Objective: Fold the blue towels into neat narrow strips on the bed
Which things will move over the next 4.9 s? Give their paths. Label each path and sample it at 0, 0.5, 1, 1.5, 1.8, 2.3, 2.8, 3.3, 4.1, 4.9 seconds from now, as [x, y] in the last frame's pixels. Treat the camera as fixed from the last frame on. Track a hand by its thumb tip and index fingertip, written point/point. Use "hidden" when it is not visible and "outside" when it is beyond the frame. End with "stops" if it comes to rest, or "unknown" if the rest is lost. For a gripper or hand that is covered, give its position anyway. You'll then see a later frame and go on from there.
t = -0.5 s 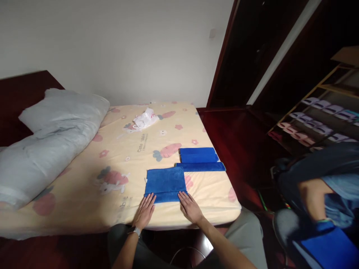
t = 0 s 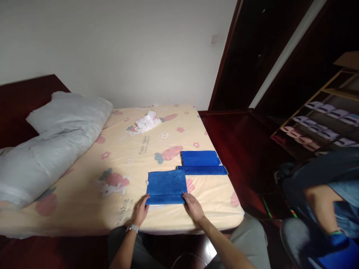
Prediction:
lighter blue towel: [167, 187] [167, 188] [166, 187] [166, 183] [166, 187] [167, 185] [167, 180] [168, 180] [174, 196] [180, 190]
left hand: [146, 205]/[151, 197] [147, 194]/[148, 196] [149, 200]/[153, 193] [148, 191]/[149, 188] [149, 188]/[148, 184] [149, 190]/[152, 183] [151, 179]/[149, 180] [153, 179]/[151, 182] [171, 200]/[173, 189] [163, 198]/[165, 191]
right hand: [188, 204]/[181, 195] [187, 192]/[186, 189] [185, 198]/[181, 190] [185, 189]/[182, 185] [185, 185]/[186, 182] [185, 189]/[182, 182] [185, 179]/[186, 177] [186, 177]/[187, 183] [185, 201]/[179, 190] [194, 187]/[190, 181]

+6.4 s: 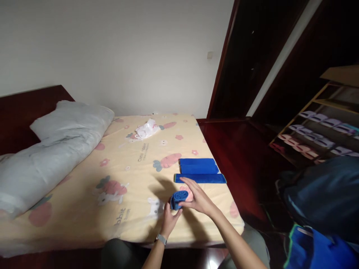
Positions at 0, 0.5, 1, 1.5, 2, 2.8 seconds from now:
lighter blue towel: [178, 200] [184, 204] [193, 195] [197, 190] [197, 190] [200, 172]
left hand: [179, 209]/[173, 198] [179, 211]/[179, 204] [176, 201]/[176, 197] [181, 195]/[185, 194] [181, 187]/[179, 193] [184, 171]/[182, 170]
right hand: [181, 206]/[181, 180] [188, 205]/[188, 199] [216, 191]/[215, 187] [218, 183]/[217, 187] [214, 188]/[216, 188] [217, 170]/[218, 168]

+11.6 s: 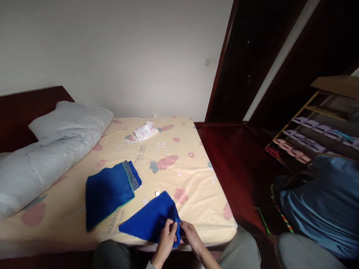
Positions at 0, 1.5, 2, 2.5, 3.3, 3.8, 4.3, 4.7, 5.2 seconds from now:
royal blue towel with white tag: [153, 218] [176, 198] [176, 206] [175, 205] [179, 206] [175, 205] [175, 203] stops
pile of blue and gray towels: [111, 191] [111, 191] [111, 191] [111, 191] [111, 191] [103, 186] [97, 182] stops
left hand: [177, 222]/[176, 227] [122, 217]/[126, 214] [140, 189]/[138, 184] [139, 181]/[137, 181] [127, 202]/[125, 201] unknown
right hand: [179, 219]/[177, 231] [233, 211]/[230, 212] [216, 185]/[216, 184] [217, 177]/[217, 178] [230, 212]/[231, 218] [229, 212]/[230, 218] [232, 216]/[234, 219] [236, 219]/[236, 216] [211, 183]/[211, 178]

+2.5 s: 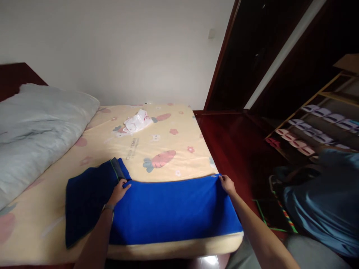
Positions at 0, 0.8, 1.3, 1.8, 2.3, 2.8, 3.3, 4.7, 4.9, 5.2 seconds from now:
royal blue towel with white tag: [173, 210] [177, 212] [173, 210] [173, 209] [172, 210] [170, 211] [170, 210] [147, 220] [146, 219] [134, 211]
pile of blue and gray towels: [93, 196] [93, 196] [84, 192] [76, 189] stops
left hand: [129, 184]/[128, 183] [116, 210]/[114, 209] unknown
right hand: [220, 176]/[220, 177] [235, 219]/[236, 223] [235, 219]/[235, 223] [239, 223]/[239, 225] [243, 226]/[242, 222] [214, 184]/[213, 177] [216, 176]/[214, 175] [125, 186]/[124, 187] [125, 183]/[123, 184] [137, 171]/[135, 172]

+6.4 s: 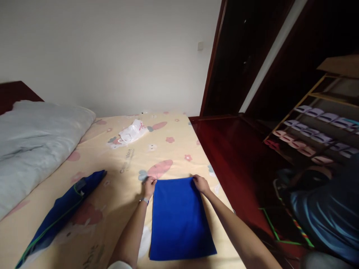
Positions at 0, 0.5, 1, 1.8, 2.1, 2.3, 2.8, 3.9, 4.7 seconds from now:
royal blue towel with white tag: [179, 217] [179, 215] [179, 215] [179, 213] [178, 208] [179, 212] [179, 215] stops
left hand: [158, 178]/[156, 178] [161, 259]/[166, 241] [147, 266]/[156, 255] [152, 253]/[155, 247] [151, 244]/[152, 237] [150, 244]/[152, 237] [151, 251]/[152, 244] [166, 255]/[168, 237] [157, 255]/[158, 236]
right hand: [194, 178]/[191, 177] [196, 246]/[189, 230] [212, 254]/[201, 240] [214, 250]/[206, 241] [213, 237]/[208, 235] [214, 235]/[208, 234] [215, 245]/[211, 242] [203, 244]/[198, 229] [206, 246]/[201, 225]

